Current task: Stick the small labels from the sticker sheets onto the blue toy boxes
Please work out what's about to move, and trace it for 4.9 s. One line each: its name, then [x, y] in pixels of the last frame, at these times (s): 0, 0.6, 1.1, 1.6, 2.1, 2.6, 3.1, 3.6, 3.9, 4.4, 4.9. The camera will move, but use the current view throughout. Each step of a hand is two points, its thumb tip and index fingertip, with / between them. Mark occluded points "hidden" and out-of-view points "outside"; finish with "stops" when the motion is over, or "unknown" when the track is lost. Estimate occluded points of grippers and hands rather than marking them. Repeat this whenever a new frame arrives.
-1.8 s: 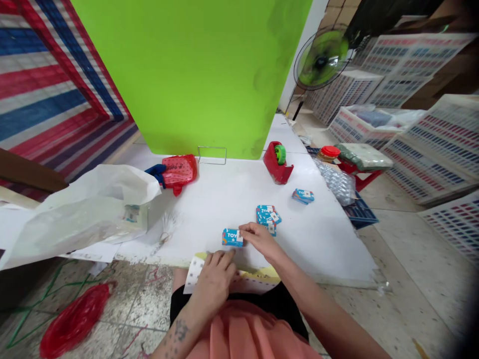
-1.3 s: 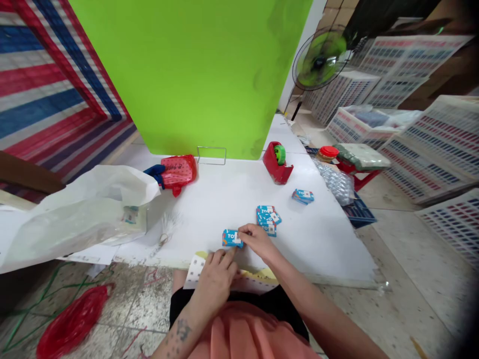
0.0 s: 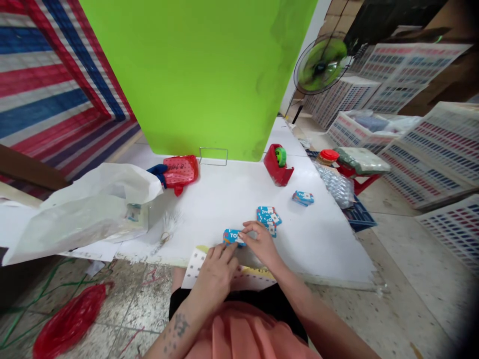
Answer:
blue TOYS card: [235, 236] [261, 230] [269, 230] stops
blue TOYS card: hidden [235, 237] [235, 237] [235, 237] [235, 237] [235, 237] [235, 237] [235, 237] [235, 237] [235, 235] [242, 227]
small white label: [241, 236] [266, 231] [272, 231] [272, 231] [272, 231] [272, 231] [272, 231] [272, 231] [272, 231] [272, 231] hidden
left hand: [236, 266]/[237, 265] [238, 274]/[235, 278] [232, 263]/[234, 265] [230, 257]/[230, 269] [229, 255]/[229, 268] [236, 270]/[234, 271] [238, 271]/[239, 269] [235, 271]/[238, 269] [237, 271]/[238, 268] [237, 262]/[238, 261] [238, 275]/[238, 275]
right hand: [242, 233]/[243, 235] [263, 225]/[268, 221] [256, 261]/[252, 262] [250, 261]/[240, 255] [248, 262]/[241, 255] [245, 236]/[245, 237] [239, 233]/[238, 234] [239, 234]/[238, 235] [238, 234]/[238, 235] [242, 234]/[240, 235] [245, 227]/[249, 229]

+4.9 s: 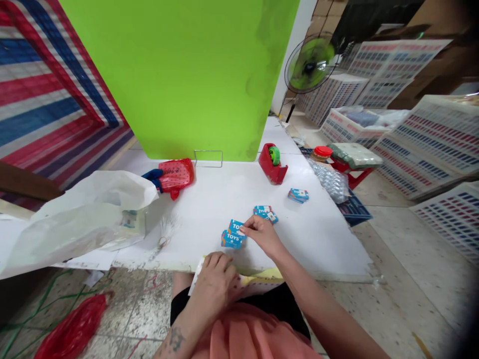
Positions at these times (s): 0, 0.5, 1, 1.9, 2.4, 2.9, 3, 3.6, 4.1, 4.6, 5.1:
white and yellow sticker sheet: [242, 283] [243, 277] [244, 279] [255, 289] [246, 289] stops
blue TOYS card: [239, 227] [234, 235] [250, 223] [267, 229] [267, 229] [267, 229] [267, 229] [267, 229] [267, 229] [267, 229] hidden
blue TOYS card: hidden hidden [233, 238] [233, 238] [233, 238] [233, 238] [233, 238] [233, 238] [233, 235] [233, 235] [245, 225]
blue TOYS card: hidden hidden hidden hidden hidden hidden hidden hidden hidden [231, 247] [230, 257]
small white label: [243, 229] [238, 237] [254, 225] [269, 228] [269, 228] [269, 228] [269, 228] [269, 228] [269, 228] hidden hidden
small white label: hidden hidden hidden hidden hidden [241, 239] [238, 237] [237, 237] [238, 237] [237, 237] [251, 227]
left hand: [236, 276]/[237, 275] [235, 267]/[235, 266] [235, 261]/[237, 258] [237, 265]/[238, 271] [231, 260]/[232, 271] [236, 269]/[236, 272] [235, 269]/[237, 270] [232, 265]/[237, 263] [234, 266]/[237, 264] [231, 268]/[236, 267] [231, 272]/[237, 271]
right hand: [241, 228]/[245, 229] [237, 232]/[238, 233] [253, 223]/[254, 214] [262, 261]/[259, 264] [250, 272]/[238, 267] [241, 235]/[241, 237] [238, 235]/[237, 236] [237, 234]/[236, 237] [239, 234]/[238, 237] [238, 233]/[239, 234] [248, 227]/[251, 224]

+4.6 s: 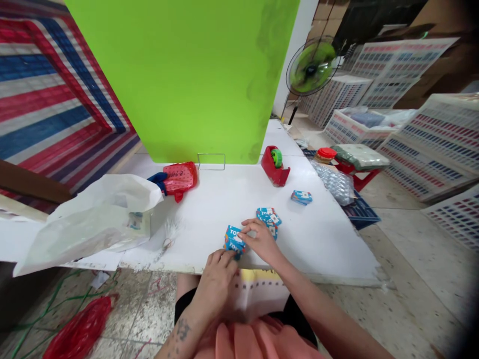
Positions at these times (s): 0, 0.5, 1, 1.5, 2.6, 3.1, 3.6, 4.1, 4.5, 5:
white and yellow sticker sheet: [249, 292] [251, 292] [258, 294] [245, 320] [248, 313] [244, 302] [238, 292] [267, 291] [254, 286] [253, 284]
blue TOYS card: [236, 236] [248, 227] [272, 234] stops
blue TOYS card: [234, 248] [233, 259] [229, 262] [226, 261] [230, 252] [233, 241] [236, 239] stops
small white label: [240, 238] [253, 229] [265, 232] [276, 234] stops
left hand: [234, 270]/[239, 269] [234, 274]/[240, 273] [235, 290]/[236, 298] [237, 333]/[233, 345] [228, 320]/[230, 336] [230, 312]/[225, 324] [227, 299]/[225, 303] [239, 266]/[241, 270] [239, 262]/[240, 272] [232, 259]/[235, 270]
right hand: [241, 234]/[242, 236] [250, 228]/[253, 226] [276, 227]/[274, 219] [231, 279]/[224, 269] [242, 263]/[226, 255] [231, 250]/[227, 233] [263, 242]/[261, 223] [280, 266]/[281, 273] [255, 263]/[248, 258] [252, 258]/[248, 261]

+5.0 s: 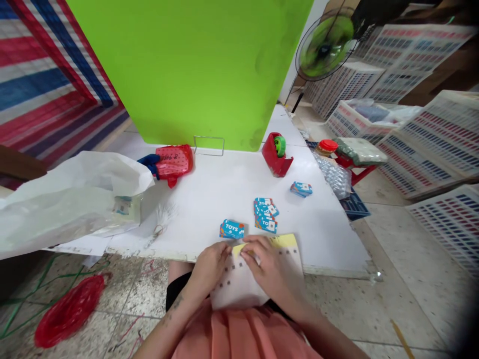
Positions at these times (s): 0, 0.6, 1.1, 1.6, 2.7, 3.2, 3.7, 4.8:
white and yellow sticker sheet: [247, 275] [246, 269] [247, 271] [245, 272] [255, 272] [262, 279] [254, 277] [250, 270]
blue TOYS card: [233, 229] [233, 229] [233, 229] [232, 228] [268, 224] [272, 225] stops
small white label: hidden [236, 229] [235, 230] [237, 230] [273, 224] stops
left hand: [227, 248]/[229, 259] [228, 260]/[233, 259] [228, 257]/[232, 257] [227, 258]/[231, 258] [225, 259]/[229, 266] [236, 260]/[234, 261] [233, 253]/[233, 259] [233, 262]/[238, 262]
right hand: [248, 250]/[244, 253] [236, 224]/[235, 227] [236, 224]/[235, 228] [238, 226]/[237, 229] [270, 225]/[265, 221] [265, 251]/[266, 259] [243, 255]/[236, 252] [241, 224]/[241, 227]

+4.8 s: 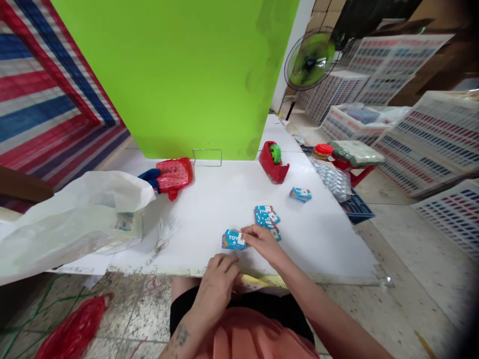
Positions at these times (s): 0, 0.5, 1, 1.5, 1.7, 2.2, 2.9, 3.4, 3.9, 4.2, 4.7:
white and yellow sticker sheet: [254, 282] [255, 283] [255, 283] [259, 286] [260, 287] [259, 284] [268, 283] [267, 290] [264, 294] [264, 294] [268, 298]
blue TOYS card: [235, 239] [235, 239] [235, 237] [237, 236] [240, 235] [238, 233] [267, 224] stops
small white label: [242, 238] [240, 239] [239, 237] [242, 236] [245, 236] [243, 234] [272, 225] [271, 227] [271, 227] [271, 227] hidden
small white label: hidden hidden hidden hidden hidden hidden hidden hidden hidden [247, 254] [241, 235]
left hand: [237, 274]/[242, 274] [237, 273]/[243, 269] [237, 265]/[241, 265] [231, 276]/[238, 277] [232, 279]/[239, 280] [235, 265]/[239, 264] [243, 279]/[245, 286] [243, 271]/[242, 265] [241, 264]/[240, 268] [234, 262]/[235, 269] [236, 265]/[243, 264]
right hand: [243, 234]/[243, 237] [241, 235]/[240, 237] [242, 236]/[241, 238] [242, 234]/[246, 235] [243, 232]/[249, 234] [242, 231]/[245, 234] [270, 225]/[266, 222] [265, 264]/[260, 269] [249, 264]/[244, 266] [253, 251]/[251, 254] [241, 232]/[240, 235]

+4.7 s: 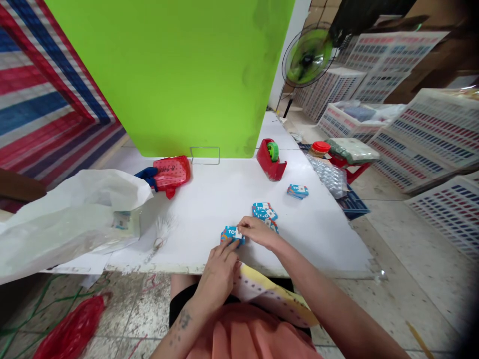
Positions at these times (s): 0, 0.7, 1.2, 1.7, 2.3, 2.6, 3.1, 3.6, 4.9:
white and yellow sticker sheet: [266, 293] [267, 289] [266, 288] [265, 295] [265, 287] [255, 290] [257, 290] [268, 310] [268, 307]
blue TOYS card: [234, 233] [234, 233] [233, 233] [238, 227] [267, 226] [270, 228] [270, 228] [270, 228] hidden
small white label: [239, 232] [238, 233] [238, 233] [242, 229] [269, 224] [273, 229] [273, 229] hidden hidden
left hand: [234, 262]/[241, 261] [237, 259]/[243, 254] [239, 257]/[242, 256] [237, 269]/[240, 272] [237, 263]/[237, 268] [236, 258]/[240, 260] [231, 257]/[234, 263] [233, 268]/[242, 265] [229, 272]/[241, 271]
right hand: [239, 229]/[238, 232] [238, 229]/[238, 232] [239, 231]/[239, 233] [241, 226]/[244, 228] [267, 225]/[263, 223] [241, 258]/[237, 258] [244, 255]/[242, 258] [239, 229]/[238, 232] [237, 226]/[242, 227]

